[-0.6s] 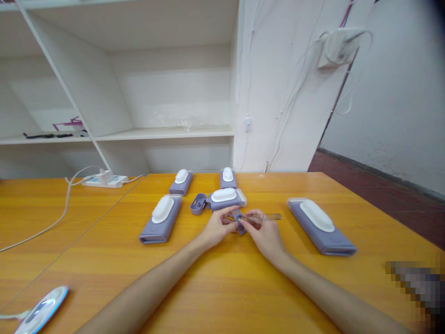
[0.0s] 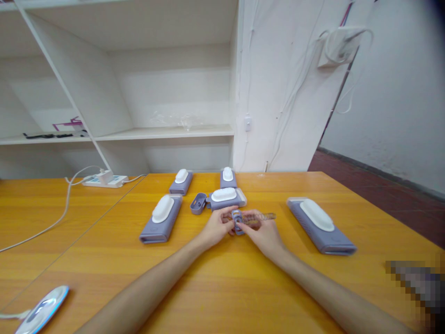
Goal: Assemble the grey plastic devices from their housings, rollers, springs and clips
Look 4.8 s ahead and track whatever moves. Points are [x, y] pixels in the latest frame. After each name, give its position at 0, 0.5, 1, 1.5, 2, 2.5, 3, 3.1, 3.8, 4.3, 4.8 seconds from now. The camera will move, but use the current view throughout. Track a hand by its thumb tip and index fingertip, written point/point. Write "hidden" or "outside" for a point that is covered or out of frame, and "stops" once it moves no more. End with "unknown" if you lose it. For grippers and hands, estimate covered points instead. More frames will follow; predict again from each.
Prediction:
long metal wire spring: [252, 217] [250, 218] [252, 229] [254, 224] [252, 228] [253, 227] [252, 213] [251, 211] [256, 213] [253, 213] [252, 216]

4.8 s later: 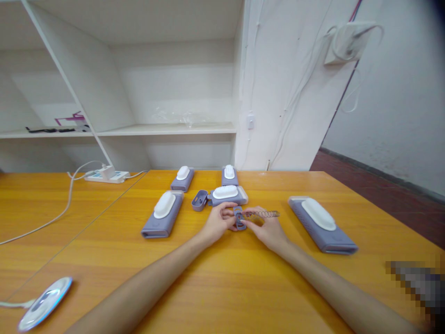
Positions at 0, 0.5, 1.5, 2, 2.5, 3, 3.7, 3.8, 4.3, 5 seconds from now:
long metal wire spring: [254, 213] [255, 216] [254, 218] [251, 222] [254, 225] [253, 226] [243, 220] [252, 225] [249, 221] [255, 223]
left hand: [242, 218]/[238, 206] [241, 218]/[238, 208] [241, 221]/[242, 208] [241, 220]/[241, 208] [240, 225]/[244, 212] [236, 228]/[244, 212] [236, 226]/[243, 207] [238, 224]/[242, 205] [238, 221]/[240, 203] [238, 218]/[238, 205]
right hand: [244, 220]/[243, 213] [243, 222]/[243, 215] [243, 223]/[239, 215] [244, 223]/[239, 216] [244, 226]/[240, 219] [243, 228]/[240, 221] [243, 222]/[242, 206] [243, 219]/[243, 205] [242, 217]/[245, 223] [242, 216]/[244, 220]

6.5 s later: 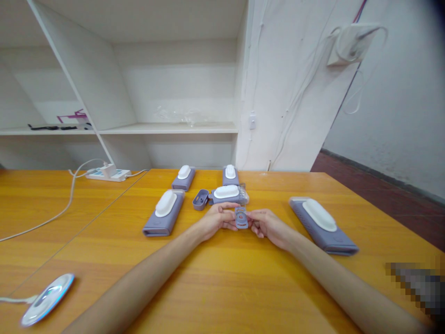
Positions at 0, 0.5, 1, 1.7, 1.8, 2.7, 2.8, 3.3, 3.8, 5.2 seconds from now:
long metal wire spring: [243, 199] [241, 198] [242, 197] [242, 211] [245, 197] [248, 221] [248, 219] stops
left hand: [238, 216]/[240, 206] [239, 218]/[240, 208] [239, 215]/[240, 206] [239, 219]/[240, 205] [238, 215]/[236, 205] [244, 221]/[244, 214] [244, 219]/[242, 215] [239, 216]/[236, 214] [239, 216]/[237, 215] [242, 216]/[236, 211]
right hand: [247, 213]/[246, 222] [246, 217]/[247, 225] [246, 217]/[247, 224] [246, 218]/[248, 221] [247, 214]/[246, 218] [251, 210]/[247, 211] [252, 209]/[247, 211] [249, 219]/[245, 211] stops

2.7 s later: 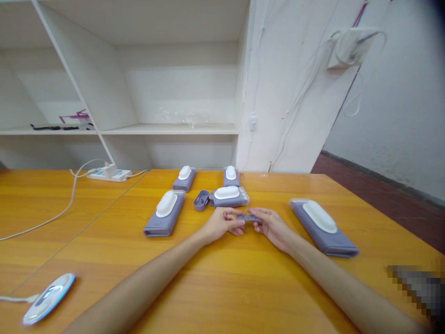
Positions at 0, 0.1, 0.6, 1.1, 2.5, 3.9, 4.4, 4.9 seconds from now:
flat grey plastic clip: [248, 218] [245, 215] [244, 215] [243, 214] [243, 213] [243, 225] [289, 199] [294, 201]
long metal wire spring: [248, 222] [249, 220] [248, 219] [248, 220] [249, 218] [259, 212] [270, 209] [271, 208]
small grey plastic housing: [202, 200] [202, 200] [202, 200] [202, 200] [202, 200] [202, 200] [205, 195] [205, 189]
left hand: [245, 222]/[244, 215] [245, 220]/[243, 216] [240, 217]/[237, 215] [240, 217]/[238, 216] [242, 216]/[237, 212] [235, 217]/[234, 224] [217, 202]/[215, 198] [210, 198]/[203, 188]
right hand: [252, 212]/[248, 212] [253, 210]/[248, 212] [249, 220]/[246, 212] [249, 219]/[245, 212] [248, 219]/[244, 213] [246, 220]/[251, 196] [263, 204]/[255, 199] [264, 203]/[253, 206]

